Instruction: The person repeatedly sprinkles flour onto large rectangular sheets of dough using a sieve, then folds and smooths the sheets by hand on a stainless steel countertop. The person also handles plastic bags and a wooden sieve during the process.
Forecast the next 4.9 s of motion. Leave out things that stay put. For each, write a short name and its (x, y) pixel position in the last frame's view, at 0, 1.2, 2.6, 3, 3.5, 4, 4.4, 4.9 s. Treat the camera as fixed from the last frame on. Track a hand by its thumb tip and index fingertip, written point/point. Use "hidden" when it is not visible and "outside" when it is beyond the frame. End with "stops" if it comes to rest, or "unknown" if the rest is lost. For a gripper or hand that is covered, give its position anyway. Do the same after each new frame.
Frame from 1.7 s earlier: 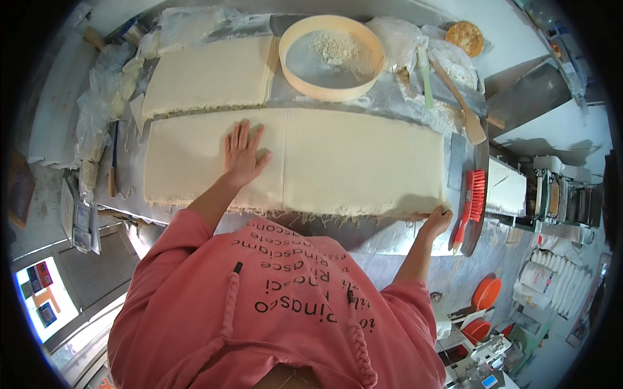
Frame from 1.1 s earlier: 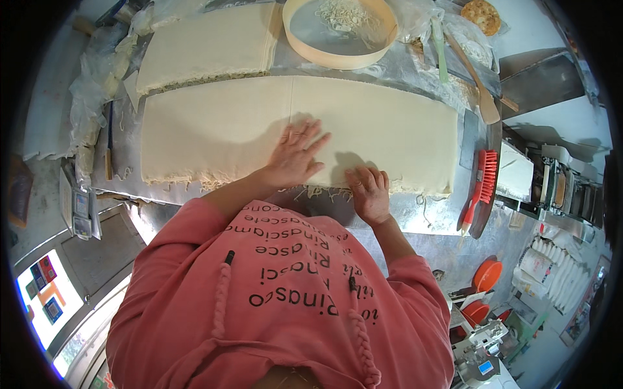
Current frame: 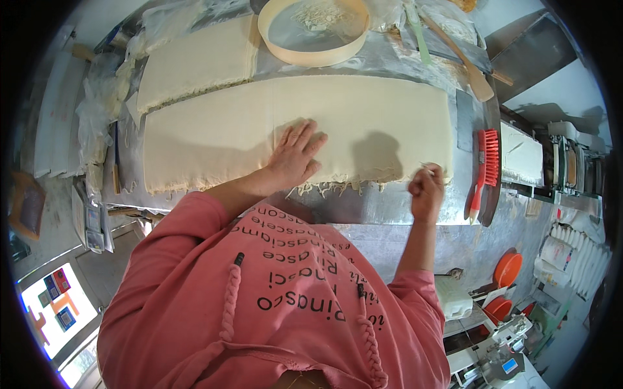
left hand: (318, 164)/(324, 136) (352, 196)/(367, 179) (366, 185)/(376, 153) (373, 195)/(387, 164) (264, 158)/(253, 130) (492, 121)/(479, 115) (452, 108)/(453, 84) (210, 168)/(197, 152)
right hand: (424, 170)/(427, 170) (378, 173)/(380, 172) (394, 177)/(396, 171) (461, 163)/(463, 158) (475, 172)/(475, 165) (498, 129)/(492, 122) (447, 120)/(451, 117) (358, 34)/(358, 48)

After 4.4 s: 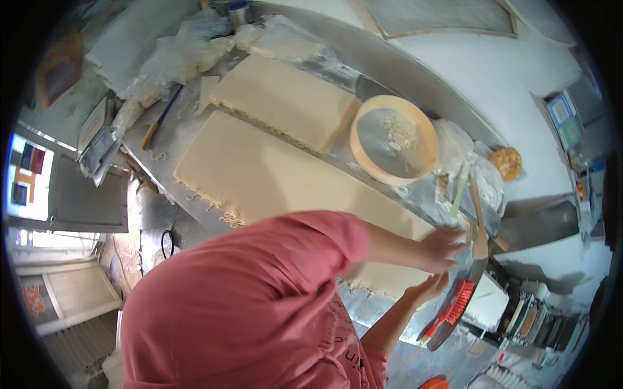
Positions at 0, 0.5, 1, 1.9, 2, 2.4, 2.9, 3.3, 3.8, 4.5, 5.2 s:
round wooden flour sieve: (394, 139) (395, 140) (300, 140) (414, 278) (415, 285) (376, 264) (413, 144) (399, 138) stops
left hand: (452, 265)/(463, 248) (247, 201)/(244, 179) (192, 147)/(198, 146) (375, 214)/(375, 200) (387, 232)/(383, 211) (342, 216)/(350, 206) (284, 214)/(294, 188) (334, 220)/(344, 193) (240, 185)/(233, 158) (243, 139)/(242, 117) (265, 133)/(267, 116)
right hand: (444, 271)/(447, 268) (419, 166)/(411, 176) (353, 169)/(357, 170) (413, 320)/(410, 315) (416, 327)/(416, 324) (410, 302)/(413, 296) (425, 171)/(429, 185) (400, 223)/(420, 220) (382, 221)/(391, 216) (349, 138)/(356, 136) (346, 143)/(352, 145)

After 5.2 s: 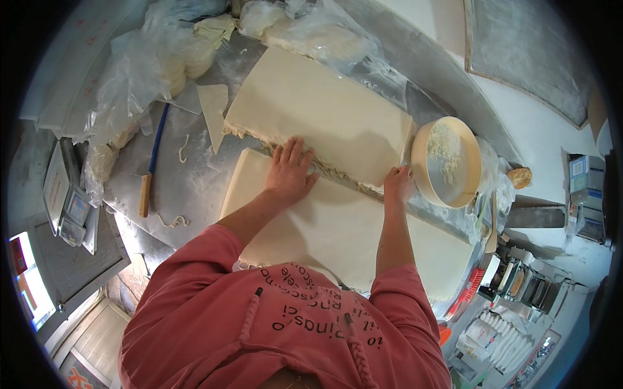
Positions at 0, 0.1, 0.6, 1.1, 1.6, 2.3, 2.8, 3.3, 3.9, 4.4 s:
large rectangular dough sheet: (321, 113) (321, 113) (320, 113) (322, 114) (346, 97) (307, 216) (304, 215) (296, 212) (368, 234) (368, 231)
left hand: (315, 174)/(311, 150) (315, 173)/(311, 150) (314, 173)/(311, 149) (332, 181)/(331, 169) (230, 83)/(240, 82) (235, 226)/(238, 222) (231, 240)/(237, 238) (220, 240)/(225, 244) (291, 227)/(296, 207) (310, 189)/(315, 169)
right hand: (396, 169)/(401, 170) (395, 168)/(401, 168) (395, 170)/(400, 168) (393, 159)/(396, 163) (476, 131)/(468, 119) (389, 252)/(391, 253) (304, 242)/(305, 239) (371, 203)/(371, 199) (457, 278)/(453, 276) (451, 285)/(450, 285)

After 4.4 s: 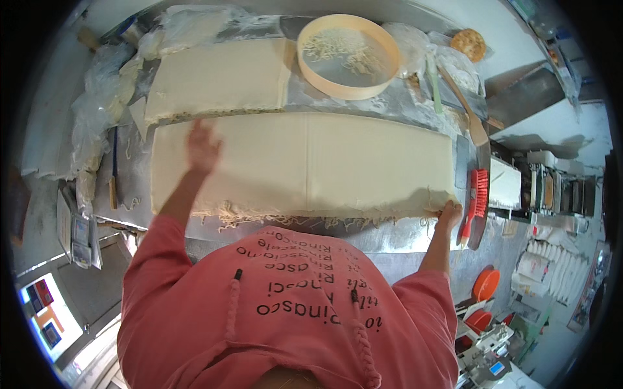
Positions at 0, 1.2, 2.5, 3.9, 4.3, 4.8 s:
round wooden flour sieve: (349, 56) (345, 56) (178, 171) (432, 181) (374, 68) (348, 53)
left hand: (217, 138)/(210, 119) (242, 222)/(233, 205) (142, 203)/(147, 200) (297, 173)/(293, 145) (320, 171)/(317, 139) (319, 170)/(316, 137)
right hand: (451, 201)/(450, 204) (378, 71)/(375, 82) (236, 150)/(244, 144) (463, 214)/(459, 211) (414, 102)/(408, 100) (337, 148)/(349, 121)

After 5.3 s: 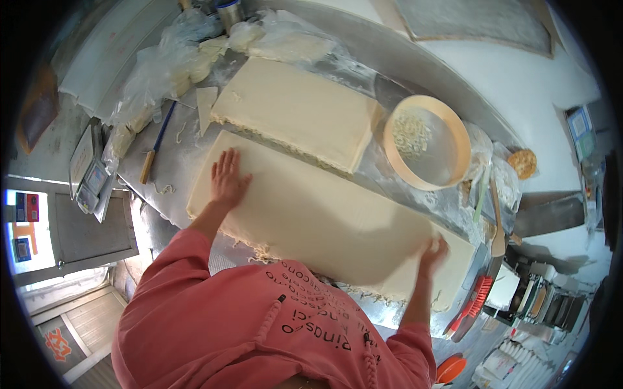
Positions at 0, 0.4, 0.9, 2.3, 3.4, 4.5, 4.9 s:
large rectangular dough sheet: (296, 111) (296, 111) (291, 109) (265, 195) (253, 200) (315, 230) (358, 239)
left hand: (248, 176)/(236, 152) (234, 141)/(229, 120) (210, 109)/(211, 105) (201, 200)/(206, 198) (209, 205)/(211, 205) (235, 163)/(230, 140) (224, 157)/(222, 135)
right hand: (432, 241)/(439, 235) (357, 153)/(369, 152) (371, 149)/(372, 154) (361, 242)/(367, 240) (218, 201)/(221, 203) (444, 284)/(449, 281) (449, 303)/(451, 303)

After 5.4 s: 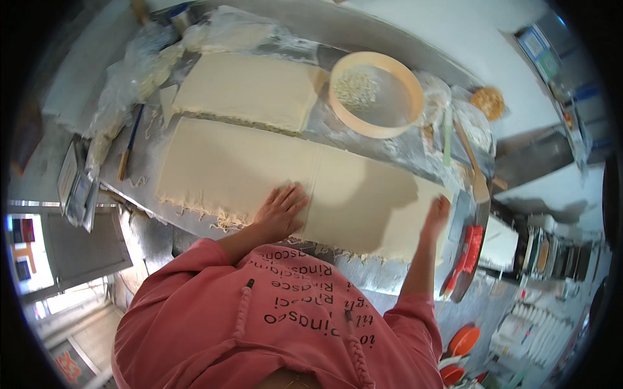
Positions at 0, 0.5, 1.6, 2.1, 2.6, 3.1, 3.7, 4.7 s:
round wooden flour sieve: (376, 94) (375, 101) (254, 165) (438, 247) (400, 253) (310, 204) (213, 188) (403, 227)
left hand: (300, 224)/(306, 199) (221, 222)/(213, 204) (190, 135)/(204, 123) (390, 161)/(385, 156) (358, 193)/(356, 177) (243, 153)/(257, 142) (192, 203)/(192, 176) (369, 204)/(360, 175)
right hand: (432, 200)/(442, 195) (407, 122)/(401, 128) (322, 192)/(325, 190) (441, 285)/(438, 279) (418, 296)/(414, 290) (369, 250)/(371, 243) (250, 159)/(262, 136) (365, 208)/(376, 188)

